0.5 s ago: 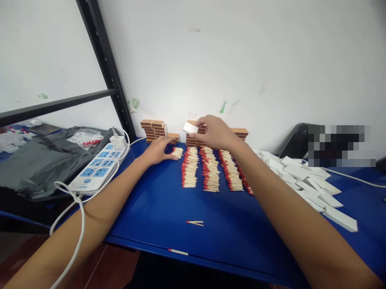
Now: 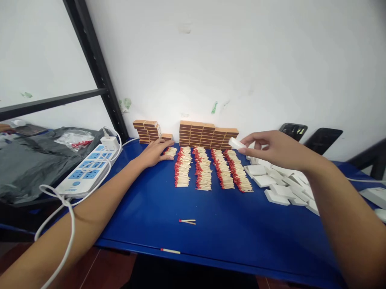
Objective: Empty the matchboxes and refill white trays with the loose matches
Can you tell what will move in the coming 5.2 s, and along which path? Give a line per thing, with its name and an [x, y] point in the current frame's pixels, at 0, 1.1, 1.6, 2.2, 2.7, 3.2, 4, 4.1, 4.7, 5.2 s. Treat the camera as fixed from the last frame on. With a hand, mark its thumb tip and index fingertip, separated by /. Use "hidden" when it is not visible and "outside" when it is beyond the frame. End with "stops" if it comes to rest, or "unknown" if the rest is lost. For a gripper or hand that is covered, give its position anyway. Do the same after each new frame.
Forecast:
empty white tray: [237, 144] [292, 160] [295, 160] hidden hidden hidden hidden hidden hidden hidden
pair of red-tipped matches: [188, 222] [188, 222] [188, 222] [188, 222] [170, 186] hidden hidden hidden hidden hidden
single red-tipped match: [171, 251] [171, 251] [171, 251] [171, 251] [171, 251] [171, 251] [171, 253] [169, 257] [164, 165] hidden
left hand: [174, 157]/[175, 142] [174, 156]/[174, 145] [174, 157]/[174, 146] [173, 157]/[174, 144] [167, 139]/[168, 136] [165, 138]/[166, 136] [168, 151]/[168, 144] [169, 151]/[167, 143] [159, 139]/[161, 136] [162, 154]/[166, 145]
right hand: [237, 149]/[241, 150] [290, 163]/[302, 165] [295, 153]/[302, 156] [188, 228]/[190, 219] [171, 184]/[176, 188] [168, 155]/[168, 153] [178, 259]/[177, 259] [178, 259]/[179, 263] [167, 164]/[168, 161] [168, 154]/[170, 144]

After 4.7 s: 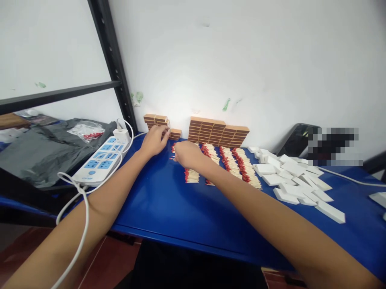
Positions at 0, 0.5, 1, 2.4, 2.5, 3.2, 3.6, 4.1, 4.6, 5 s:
orange matchbox sleeve: [176, 131] [176, 131] [176, 131] [176, 131] [176, 131] hidden hidden hidden [215, 164] [213, 188]
orange matchbox sleeve: [176, 135] [176, 135] [176, 135] [176, 135] [176, 135] hidden hidden hidden [211, 171] [212, 194]
orange matchbox sleeve: [175, 138] [175, 138] [175, 138] [175, 138] [175, 138] hidden hidden hidden [208, 178] [210, 199]
left hand: [169, 133]/[171, 130] [171, 148]/[175, 140] [175, 152]/[174, 144] [176, 149]/[173, 143] [176, 149]/[173, 143] [165, 145]/[164, 145] [179, 159]/[163, 155] [177, 159]/[163, 153] [178, 153]/[167, 149] [186, 145]/[173, 147]
right hand: [177, 158]/[177, 156] [177, 148]/[179, 139] [179, 147]/[183, 145] [185, 146]/[182, 147] [184, 144]/[182, 147] [172, 136]/[171, 128] [173, 136]/[169, 127] [175, 133]/[171, 126] [210, 179]/[210, 170] [211, 206]/[209, 190]

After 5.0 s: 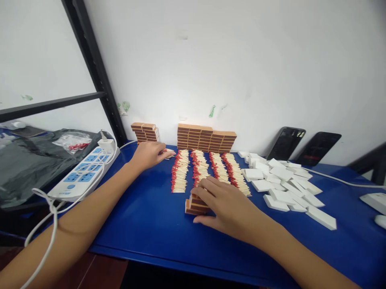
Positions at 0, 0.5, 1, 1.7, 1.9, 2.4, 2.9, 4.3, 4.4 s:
orange matchbox sleeve: [198, 198] [200, 206] [201, 205] [201, 204] [201, 203] [201, 203] [200, 204] stops
set of three orange matchboxes: [150, 128] [150, 128] [150, 128] [150, 129] [150, 128] [153, 127] [148, 172] [155, 170] [155, 170]
left hand: [173, 153]/[161, 156] [178, 153]/[170, 157] [155, 141]/[150, 125] [152, 132]/[153, 125] [153, 130]/[153, 124] [154, 130]/[152, 124] [145, 179]/[153, 168] [152, 137]/[153, 130] [153, 136]/[155, 130]
right hand: [196, 219]/[194, 202] [199, 222]/[200, 205] [192, 218]/[194, 194] [190, 222]/[196, 202] [190, 220]/[196, 203] [189, 220]/[196, 202] [189, 228]/[196, 203] stops

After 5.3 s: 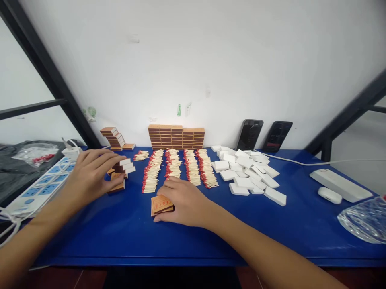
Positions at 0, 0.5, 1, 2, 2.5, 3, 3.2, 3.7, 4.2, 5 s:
orange matchbox sleeve: [162, 204] [160, 204] [160, 204] [161, 162] [158, 167] [185, 151] [188, 151] [183, 179] [183, 199] [183, 199]
orange matchbox sleeve: [162, 210] [162, 210] [162, 210] [162, 210] [162, 210] [162, 210] [161, 209] [161, 204] [163, 181] [176, 164]
orange matchbox sleeve: [121, 162] [124, 192] [117, 184] [112, 183] stops
orange matchbox sleeve: [124, 167] [127, 196] [120, 189] hidden hidden [118, 189] stops
orange matchbox: [126, 171] [131, 199] [123, 192] hidden hidden [123, 192] stops
white tray of matches: hidden hidden hidden hidden [156, 169] [172, 179] [187, 204] [183, 216] stops
left hand: [123, 170]/[125, 159] [122, 198]/[135, 185] [118, 193]/[127, 178] [168, 172]/[166, 159] [171, 177]/[169, 161] [178, 187]/[176, 173] [189, 216]/[192, 198] [162, 217]/[165, 193] [165, 189]/[165, 178] [169, 175]/[166, 163]
right hand: [152, 225]/[160, 202] [151, 223]/[161, 203] [151, 226]/[159, 202] [169, 169]/[175, 157] [169, 163]/[176, 170] [193, 145]/[197, 153] [196, 146]/[198, 153] [188, 172]/[187, 169] [178, 179]/[184, 182] [181, 159]/[189, 166]

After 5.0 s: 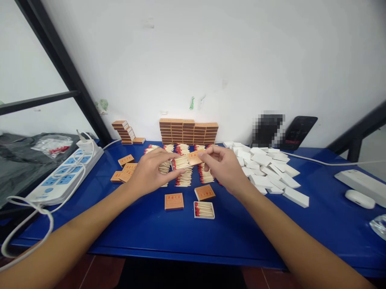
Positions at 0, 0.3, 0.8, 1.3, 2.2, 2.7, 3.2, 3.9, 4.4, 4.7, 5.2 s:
orange matchbox sleeve: [197, 157] [206, 167] [204, 193] stops
orange matchbox sleeve: [174, 201] [174, 201] [174, 201] [174, 201] [180, 167] [184, 164] [199, 156] [207, 189] stops
orange matchbox sleeve: [127, 175] [127, 175] [127, 175] [127, 175] [127, 175] [127, 175] [127, 175] [127, 175] [130, 175] [127, 177] [149, 156]
white tray of matches: [181, 163] [191, 183] [206, 211] stops
white tray of matches: hidden hidden hidden hidden hidden [172, 169] [178, 163] [174, 203] [172, 206] stops
left hand: [184, 170]/[180, 157] [194, 192]/[195, 177] [211, 227]/[210, 204] [171, 214]/[168, 196] [185, 173]/[183, 161] [185, 170]/[183, 159] [184, 170]/[179, 157] [176, 216]/[180, 204] [136, 183]/[140, 170] [129, 186]/[138, 171] [155, 167]/[152, 156]
right hand: [197, 153]/[205, 161] [203, 163]/[201, 158] [202, 177]/[205, 178] [202, 170]/[206, 172] [181, 169]/[190, 167] [182, 165]/[189, 167] [200, 151]/[206, 150] [204, 182]/[208, 182] [196, 170]/[206, 174] [194, 166]/[206, 172] [190, 159]/[198, 165]

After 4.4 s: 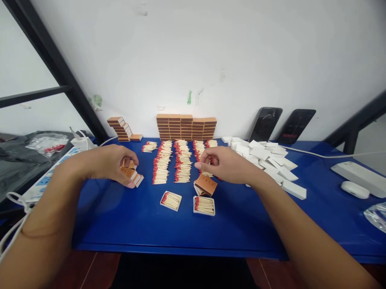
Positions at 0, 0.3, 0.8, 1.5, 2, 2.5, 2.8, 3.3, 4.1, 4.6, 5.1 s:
orange matchbox sleeve: [127, 172] [124, 174] [147, 152] [181, 159] [194, 153] [200, 154] [210, 157] [224, 194] stops
orange matchbox sleeve: [133, 177] [133, 177] [133, 177] [133, 177] [133, 177] [133, 177] [133, 177] [129, 172] [180, 167] [181, 154] [181, 157]
white tray of matches: hidden hidden hidden [172, 163] [177, 163] [172, 200] stops
left hand: [134, 180]/[137, 167] [127, 184]/[135, 168] [153, 163]/[149, 152] [183, 167]/[181, 155] [176, 173]/[175, 159] [164, 209]/[172, 196] [138, 191]/[151, 168] [129, 180]/[138, 175] [186, 176]/[189, 158] [182, 164]/[179, 147] [183, 166]/[179, 150]
right hand: [194, 165]/[205, 169] [193, 162]/[204, 167] [189, 155]/[197, 160] [182, 159]/[191, 160] [196, 147]/[202, 153] [202, 150]/[201, 148] [209, 148]/[210, 151] [218, 160]/[227, 159] [178, 167]/[179, 170] [184, 154]/[194, 155] [182, 162]/[188, 161]

